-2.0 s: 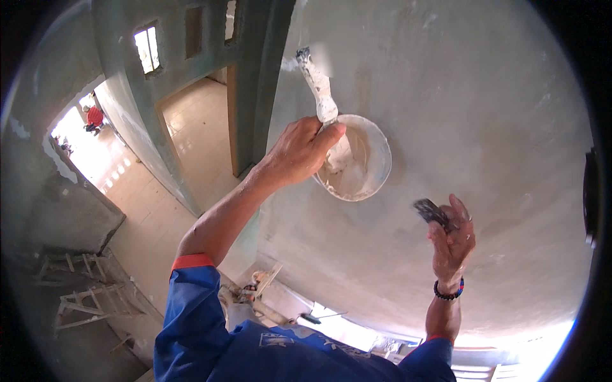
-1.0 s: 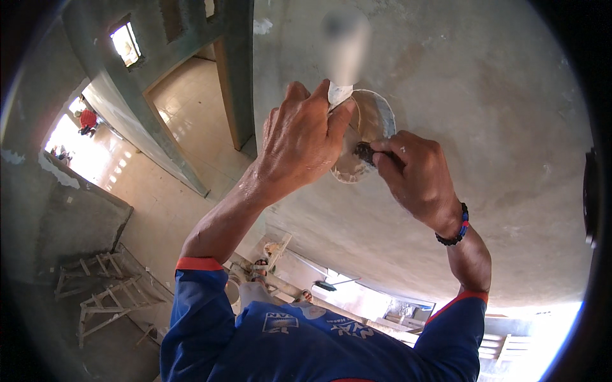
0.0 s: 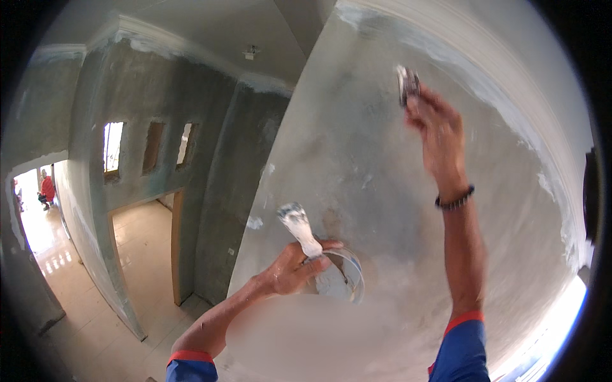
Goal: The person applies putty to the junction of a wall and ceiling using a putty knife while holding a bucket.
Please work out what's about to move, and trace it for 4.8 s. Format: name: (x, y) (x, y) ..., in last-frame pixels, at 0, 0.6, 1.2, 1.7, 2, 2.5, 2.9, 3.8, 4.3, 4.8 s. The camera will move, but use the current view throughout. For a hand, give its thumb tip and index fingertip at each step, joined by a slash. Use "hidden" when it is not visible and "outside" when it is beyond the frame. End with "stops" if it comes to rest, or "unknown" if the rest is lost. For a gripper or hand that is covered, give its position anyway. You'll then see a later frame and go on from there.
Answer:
small plastic putty bucket: (338, 278) (334, 288) (335, 290) (335, 291) (335, 291) (342, 292) stops
putty knife with plaster-caked handle: (306, 239) (327, 248) (331, 256) (332, 258) (334, 258) (342, 262) (343, 262) stops
small dark scraper: (407, 86) outside outside outside outside outside (386, 2) (360, 3) (389, 5) outside
left hand: (328, 259)/(337, 249) (336, 270)/(347, 257) (336, 275)/(348, 258) (336, 276)/(349, 259) (337, 275)/(349, 260) (341, 277)/(339, 271) (341, 277)/(346, 267) stops
right hand: (414, 99)/(409, 86) (372, 0)/outside (375, 6)/outside (376, 4)/outside (375, 2)/outside (384, 3)/outside (395, 7)/outside (371, 8)/outside (393, 11)/outside outside

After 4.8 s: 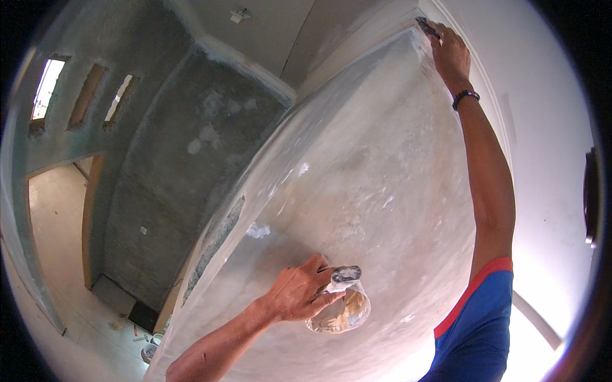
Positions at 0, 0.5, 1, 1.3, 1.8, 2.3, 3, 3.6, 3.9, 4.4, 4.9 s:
putty knife with plaster-caked handle: (341, 280) (344, 282) (352, 286) (364, 289) (368, 290) (370, 291) stops
small dark scraper: (427, 28) (425, 21) (442, 28) (406, 2) (405, 14) (403, 17) (399, 16) (397, 15) (407, 14) (425, 14) (449, 30)
left hand: (341, 293)/(340, 275) (342, 294)/(346, 272) (341, 297)/(348, 273) (339, 298)/(349, 273) (338, 300)/(349, 274) stops
right hand: (434, 36)/(432, 23) (432, 30)/(429, 15) (452, 34)/(445, 20) outside (405, 12)/(411, 9) (401, 17)/(410, 12) outside (402, 12)/(407, 15) outside (430, 23)/(427, 7) (455, 42)/(450, 27)

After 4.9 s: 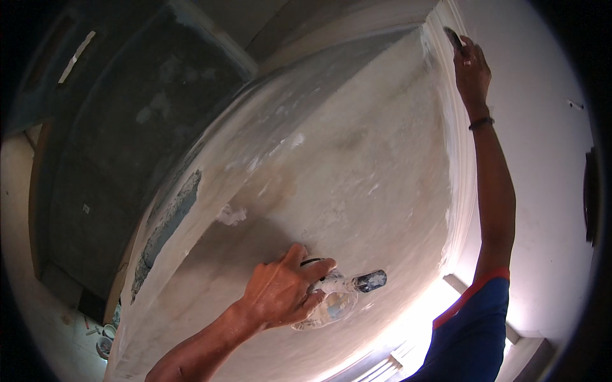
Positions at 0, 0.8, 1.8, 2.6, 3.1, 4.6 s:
small dark scraper: (454, 39) (419, 20) (425, 21) (428, 19) (442, 8) (442, 47)
right hand: (457, 51)/(456, 37) (432, 25)/(420, 18) (435, 26)/(425, 16) (441, 26)/(428, 14) (445, 22)/(442, 5) (445, 57)/(443, 42)

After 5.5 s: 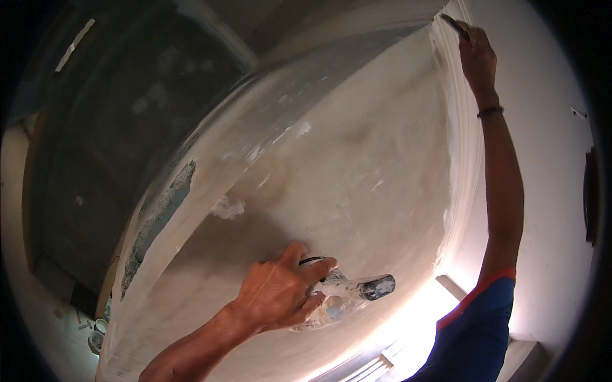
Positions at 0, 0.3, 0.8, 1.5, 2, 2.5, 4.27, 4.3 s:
small dark scraper: (455, 27) (438, 15) (422, 20) (433, 5) (431, 10) hidden (439, 32) (438, 33)
right hand: (463, 36)/(459, 21) (452, 21)/(439, 11) (436, 23)/(423, 21) (442, 1)/(438, 0) (430, 2)/(433, 7) outside (445, 40)/(438, 22) (444, 41)/(439, 24)

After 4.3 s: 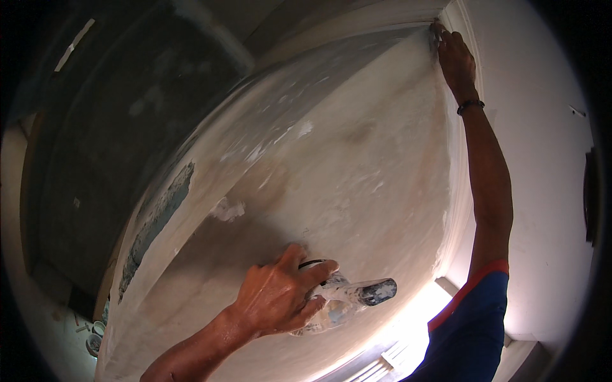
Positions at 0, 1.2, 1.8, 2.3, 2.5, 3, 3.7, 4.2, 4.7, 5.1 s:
small dark scraper: (435, 33) (460, 49) (455, 24) (448, 12) (457, 28) (456, 6) (434, 5) (409, 4) (440, 3) (426, 8)
right hand: (441, 42)/(435, 25) (460, 60)/(462, 45) (456, 32)/(458, 20) (453, 23)/(455, 10) (458, 36)/(460, 23) (464, 13)/(459, 2) (440, 1)/(440, 0) outside/(420, 0) outside/(448, 1) (434, 4)/(427, 5)

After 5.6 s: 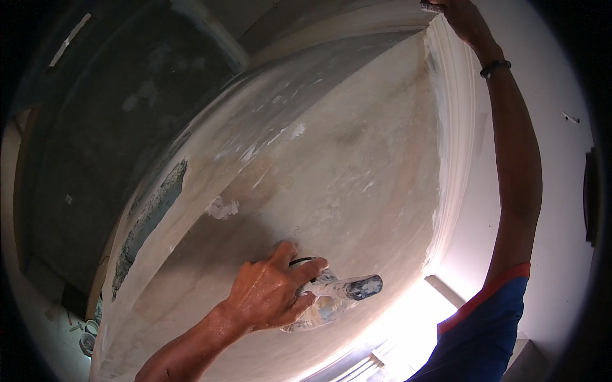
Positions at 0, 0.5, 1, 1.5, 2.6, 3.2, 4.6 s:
putty knife with plaster-caked handle: (343, 288) (346, 290) (347, 289) (337, 290) (326, 282) (330, 276) (322, 274)
small dark scraper: (431, 7) (429, 17) (438, 20) (448, 23) (440, 17) (413, 20) (447, 10)
right hand: outside/(440, 0) (446, 16)/(433, 12) outside (452, 33)/(452, 18) (452, 27)/(447, 17) (419, 12)/(416, 15) (448, 13)/outside

